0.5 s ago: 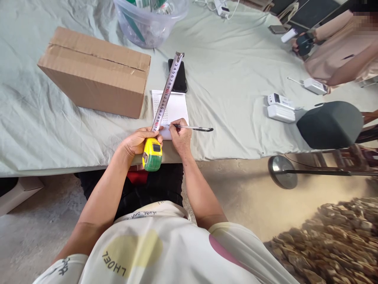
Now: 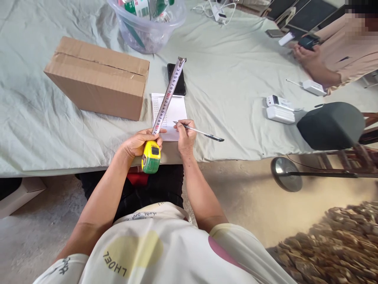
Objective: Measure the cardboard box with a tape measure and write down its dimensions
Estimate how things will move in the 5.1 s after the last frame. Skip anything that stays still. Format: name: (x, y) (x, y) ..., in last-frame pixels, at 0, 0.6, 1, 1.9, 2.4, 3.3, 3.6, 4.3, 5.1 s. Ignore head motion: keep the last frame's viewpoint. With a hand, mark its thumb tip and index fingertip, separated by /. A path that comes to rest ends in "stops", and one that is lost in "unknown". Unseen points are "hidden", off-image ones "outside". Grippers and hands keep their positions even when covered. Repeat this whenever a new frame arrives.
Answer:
yellow and green tape measure: (151, 156) (148, 162) (139, 173) (118, 222) (127, 219) outside outside outside outside
brown cardboard box: (100, 79) (100, 79) (100, 79) (100, 79) (100, 79) (100, 79) (119, 91) (113, 96) (113, 96)
left hand: (160, 137)/(166, 133) (160, 137)/(162, 142) (147, 139)/(150, 149) (130, 182)/(132, 192) (137, 191)/(137, 197) (22, 81)/(36, 64) (53, 107)/(72, 99) (32, 90)/(59, 93) (30, 91)/(29, 98)
right hand: (179, 124)/(179, 124) (203, 122)/(194, 115) (163, 109)/(179, 75) (124, 153)/(123, 155) (172, 150)/(162, 155) (147, 68)/(153, 69) (158, 76)/(160, 77) (153, 80)/(152, 78) (156, 78)/(156, 74)

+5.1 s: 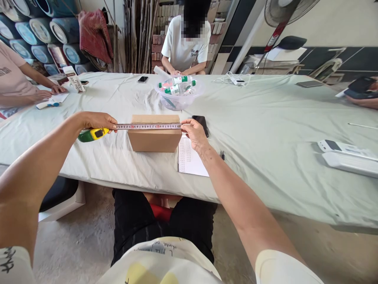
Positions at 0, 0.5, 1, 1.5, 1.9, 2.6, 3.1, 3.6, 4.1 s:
yellow and green tape measure: (93, 134) (133, 191) (179, 175) (180, 173) (173, 178) (143, 202) (119, 202) (121, 205) (112, 177)
left hand: (118, 131)/(115, 134) (152, 168)/(148, 174) (174, 152)/(174, 152) (172, 149)/(176, 150) (171, 156)/(176, 154) (157, 175)/(160, 182) (136, 180)/(138, 186) (134, 184)/(134, 191) (129, 162)/(130, 166)
right hand: (182, 126)/(182, 124) (174, 120)/(174, 117) (164, 112)/(161, 113) (166, 116)/(162, 118) (165, 119)/(160, 121) (189, 136)/(187, 131) (189, 159)/(189, 155) (187, 158)/(186, 154) (185, 154)/(185, 151)

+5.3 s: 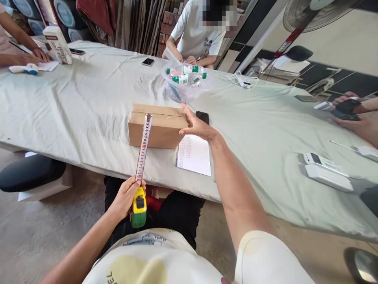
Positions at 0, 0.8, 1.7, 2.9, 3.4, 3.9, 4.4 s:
yellow and green tape measure: (139, 207) (151, 196) (154, 186) (173, 167) stops
pen with black cap: (223, 162) (223, 162) (223, 162) (222, 166) (219, 164) (248, 166) (251, 166)
brown cardboard box: (158, 126) (148, 129) (152, 111) stops
left hand: (145, 180)/(144, 185) (153, 174)/(154, 178) (159, 165)/(156, 167) (186, 155)/(186, 157) stops
right hand: (178, 132)/(178, 105) (176, 111)/(168, 114) (173, 115)/(175, 99) (225, 160)/(215, 157) (224, 161)/(217, 158) (231, 160)/(233, 159) (232, 158)/(231, 157)

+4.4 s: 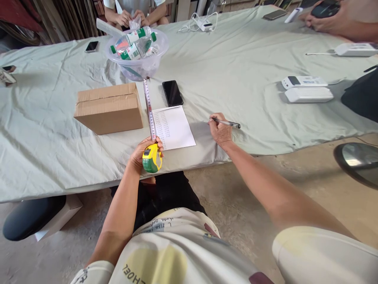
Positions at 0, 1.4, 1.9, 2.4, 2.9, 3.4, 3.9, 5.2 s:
pen with black cap: (225, 122) (196, 176) (189, 141) stops
right hand: (211, 120)/(209, 119) (181, 159)/(176, 156) (173, 136)/(173, 137) (172, 138)/(172, 141) stops

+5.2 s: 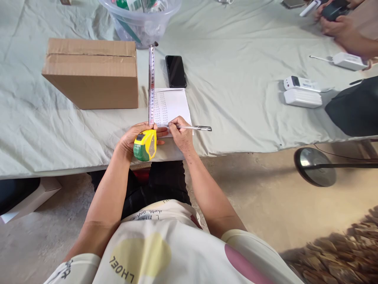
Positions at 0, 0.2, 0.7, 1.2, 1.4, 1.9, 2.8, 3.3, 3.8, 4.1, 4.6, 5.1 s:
right hand: (171, 123)/(172, 128) (171, 123)/(172, 128) (172, 123)/(173, 127) (172, 123)/(172, 127) (172, 122)/(173, 127) (174, 122)/(174, 127) (173, 123)/(174, 127) (175, 122)/(175, 127) (174, 122)/(175, 127) (174, 123)/(175, 128) (178, 121)/(177, 125) (180, 119)/(179, 115)

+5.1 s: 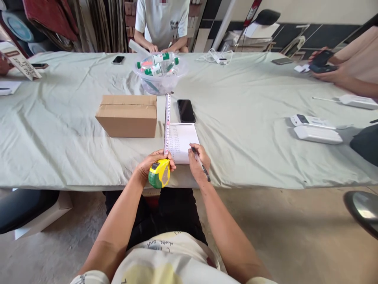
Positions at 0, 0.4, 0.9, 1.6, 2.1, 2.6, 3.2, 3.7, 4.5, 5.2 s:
yellow and green tape measure: (159, 173) (158, 177) (148, 197) (128, 210) (129, 199) (130, 198) (75, 193) (77, 163) (84, 155) (121, 196)
pen with black cap: (200, 162) (206, 153) (197, 149) (197, 149) (197, 149) (197, 149) hidden hidden hidden hidden
brown cardboard box: (128, 116) (128, 116) (128, 116) (125, 133) (127, 126) (131, 120) (133, 123) (133, 125) (133, 125) (130, 125)
left hand: (170, 155)/(172, 158) (167, 158)/(170, 162) (156, 172)/(157, 177) (137, 181)/(139, 186) (136, 172)/(138, 177) (137, 172)/(138, 177) (100, 171)/(104, 171) (99, 150)/(104, 137) (104, 143)/(105, 141) (126, 169)/(128, 172)
right hand: (192, 149)/(190, 145) (211, 142)/(201, 139) (152, 137)/(165, 104) (147, 149)/(157, 116) (147, 147)/(158, 107) (147, 136)/(160, 101) (157, 136)/(160, 99) (160, 137)/(153, 104) (159, 135)/(154, 105) (153, 119)/(152, 109)

